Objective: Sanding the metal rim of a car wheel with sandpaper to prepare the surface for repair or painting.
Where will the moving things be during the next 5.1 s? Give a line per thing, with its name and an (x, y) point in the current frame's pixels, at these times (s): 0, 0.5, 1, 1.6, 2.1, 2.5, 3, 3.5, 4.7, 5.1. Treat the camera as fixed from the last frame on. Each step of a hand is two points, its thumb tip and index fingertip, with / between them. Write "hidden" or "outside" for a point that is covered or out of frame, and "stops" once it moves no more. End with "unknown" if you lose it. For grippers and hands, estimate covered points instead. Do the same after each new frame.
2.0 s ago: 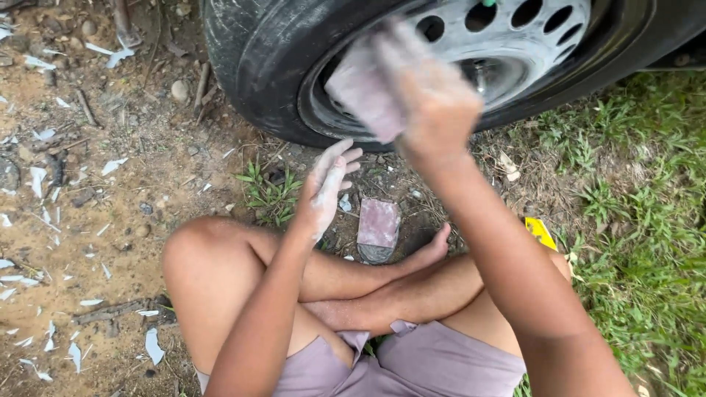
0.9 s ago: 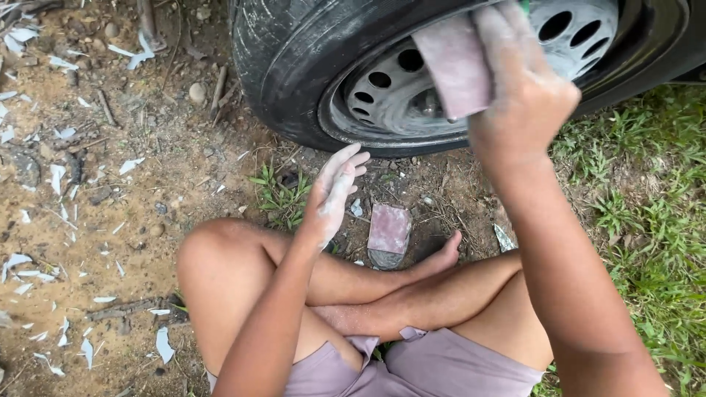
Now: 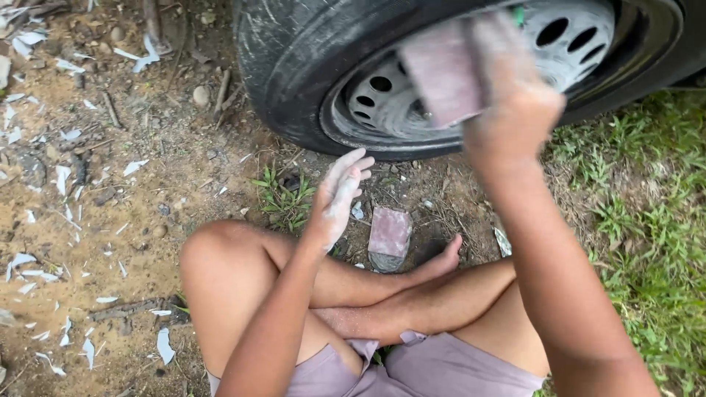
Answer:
pink sandpaper sheet: (445, 75) (425, 75) (356, 86) (387, 100) (408, 87) (425, 76) (432, 64) (434, 80) (393, 81) (480, 74)
left hand: (355, 172)/(365, 150) (359, 172)/(367, 151) (332, 161)/(327, 137) (387, 120)/(377, 53) (363, 140)/(341, 76) (401, 97)/(425, 22) (414, 86)/(419, 29) (435, 85)/(433, 33) (390, 113)/(374, 46) (459, 73)/(494, 20)
right hand: (481, 54)/(479, 19) (455, 53)/(447, 23) (363, 105)/(351, 102) (456, 162)/(452, 141) (448, 174)/(445, 158) (442, 179)/(436, 166) (436, 180)/(427, 167) (428, 182)/(420, 171) (414, 189)/(403, 177) (426, 190)/(413, 188)

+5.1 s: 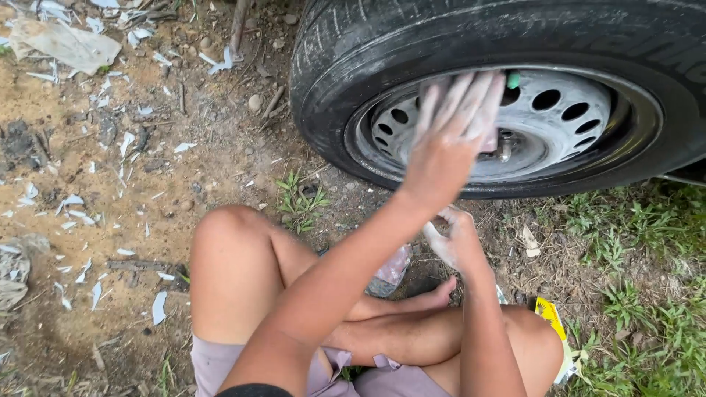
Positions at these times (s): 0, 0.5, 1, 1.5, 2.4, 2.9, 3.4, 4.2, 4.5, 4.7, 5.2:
pink sandpaper sheet: (485, 127) (457, 132) (436, 121) (421, 125) (492, 130) (483, 115) (474, 123) (448, 129) (405, 149) (419, 137) (393, 133)
left hand: (468, 123)/(501, 85) (429, 126)/(471, 90) (411, 131)/(449, 79) (411, 144)/(414, 91) (460, 131)/(495, 82) (453, 136)/(489, 76) (449, 130)/(477, 85) (429, 151)/(437, 89) (407, 153)/(388, 117) (414, 155)/(403, 107) (390, 136)/(391, 103)
right hand: (426, 222)/(415, 217) (421, 218)/(413, 210) (421, 217)/(416, 207) (419, 218)/(414, 209) (426, 226)/(414, 219) (421, 238)/(418, 224) (415, 227)/(407, 221) (420, 228)/(410, 224) (419, 221)/(410, 213) (414, 225)/(404, 217) (409, 219)/(401, 214)

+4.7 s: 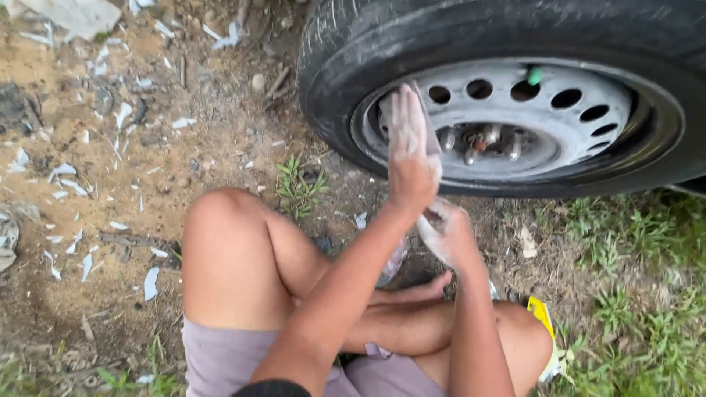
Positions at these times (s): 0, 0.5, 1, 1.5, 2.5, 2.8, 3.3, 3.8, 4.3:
pink sandpaper sheet: (428, 127) (401, 121) (389, 127) (386, 154) (382, 121) (478, 110) (512, 195) (607, 129) (610, 128)
left hand: (421, 146)/(413, 95) (397, 124)/(401, 89) (382, 136)/(388, 100) (378, 155)/(376, 118) (381, 123)/(384, 98) (461, 150)/(487, 77) (512, 204)/(516, 169) (485, 233)/(509, 192) (430, 230)/(451, 205)
right hand: (414, 218)/(405, 209) (410, 211)/(402, 206) (398, 214)/(392, 205) (416, 216)/(410, 208) (403, 208)/(394, 198) (408, 217)/(403, 203) (483, 205)/(538, 186) (587, 153)/(632, 105) (601, 156)/(622, 103)

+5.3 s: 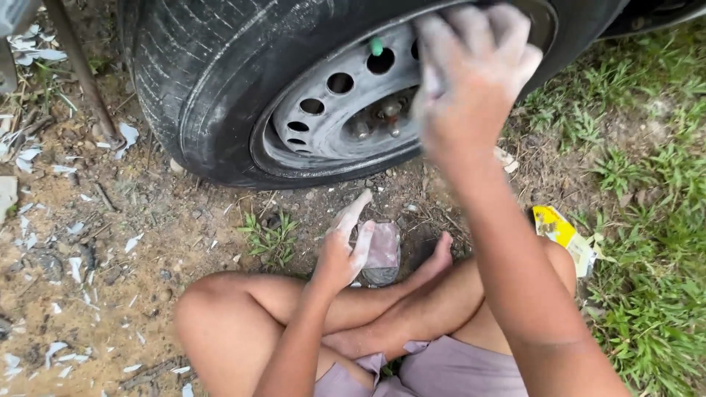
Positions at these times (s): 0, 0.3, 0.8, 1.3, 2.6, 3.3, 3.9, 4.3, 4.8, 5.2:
pink sandpaper sheet: (432, 72) (409, 72) (404, 85) (392, 73) (447, 35) (498, 83) (488, 95) (397, 157) (333, 204) (341, 209)
left hand: (370, 225)/(368, 193) (366, 223)/(362, 191) (354, 144)/(343, 107) (350, 91)/(342, 61) (341, 93)/(341, 62) (362, 103)/(332, 61) (366, 115)/(308, 79) (336, 151)/(284, 139) (313, 200)/(310, 195) (330, 208)/(324, 202)
right hand: (431, 50)/(425, 16) (424, 82)/(414, 40) (394, 50)/(387, 37) (394, 75)/(384, 32) (422, 55)/(406, 30) (494, 94)/(510, 52) (491, 104)/(503, 72) (393, 154)/(397, 137) (331, 212)/(320, 190) (339, 201)/(345, 196)

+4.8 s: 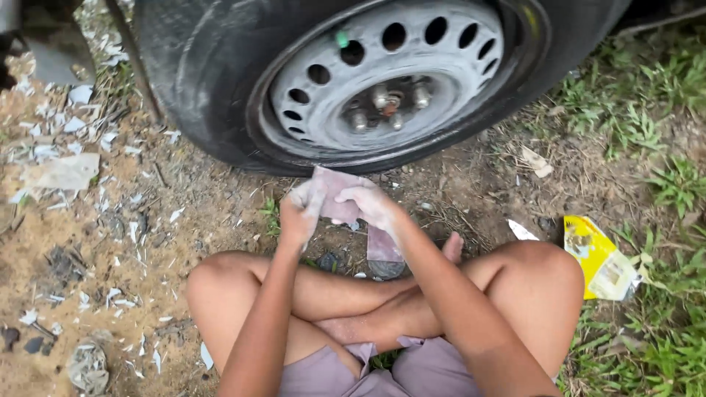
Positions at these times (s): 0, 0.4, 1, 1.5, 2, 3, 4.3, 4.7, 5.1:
pink sandpaper sheet: (340, 195) (350, 201) (339, 191) (353, 170) (352, 167) (388, 173) (485, 141) (500, 106) (524, 80)
left hand: (319, 190)/(319, 185) (338, 199)/(335, 194) (326, 184)/(326, 178) (341, 182)/(337, 171) (351, 234)/(348, 235) (324, 177)/(328, 172) (343, 186)/(347, 182) (345, 185)/(349, 181) (348, 188)/(353, 179)
right hand: (337, 202)/(329, 181) (349, 193)/(357, 189) (345, 208)/(337, 184) (361, 174)/(347, 159) (353, 168)/(337, 153) (385, 171)/(378, 157) (479, 142)/(486, 134) (497, 88)/(503, 101) (531, 63)/(523, 73)

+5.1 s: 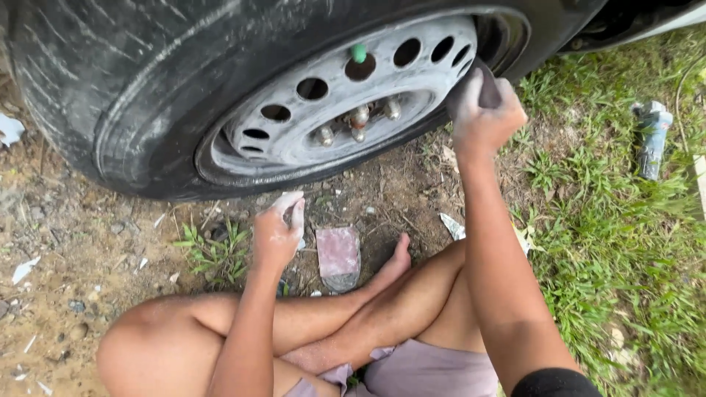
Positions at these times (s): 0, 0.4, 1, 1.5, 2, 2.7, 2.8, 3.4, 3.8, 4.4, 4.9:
pink sandpaper sheet: (474, 90) (480, 91) (474, 85) (466, 99) (455, 97) (459, 101) (466, 95) (440, 117) (420, 135) (429, 122) (408, 140)
left hand: (301, 204)/(302, 192) (301, 205)/(303, 193) (299, 205)/(300, 199) (305, 200)/(303, 195) (300, 205)/(302, 194) (302, 205)/(305, 196) (303, 206)/(305, 197) (306, 211)/(308, 201) (303, 210)/(305, 201) (304, 207)/(306, 199) (305, 210)/(306, 210)
right hand: (482, 75)/(473, 84) (482, 68)/(479, 82) (478, 65)/(479, 81) (467, 81)/(470, 93) (455, 78)/(472, 111) (449, 86)/(467, 103) (463, 83)/(475, 105) (443, 99)/(457, 111) (406, 128)/(422, 133) (421, 114)/(427, 122) (399, 134)/(410, 140)

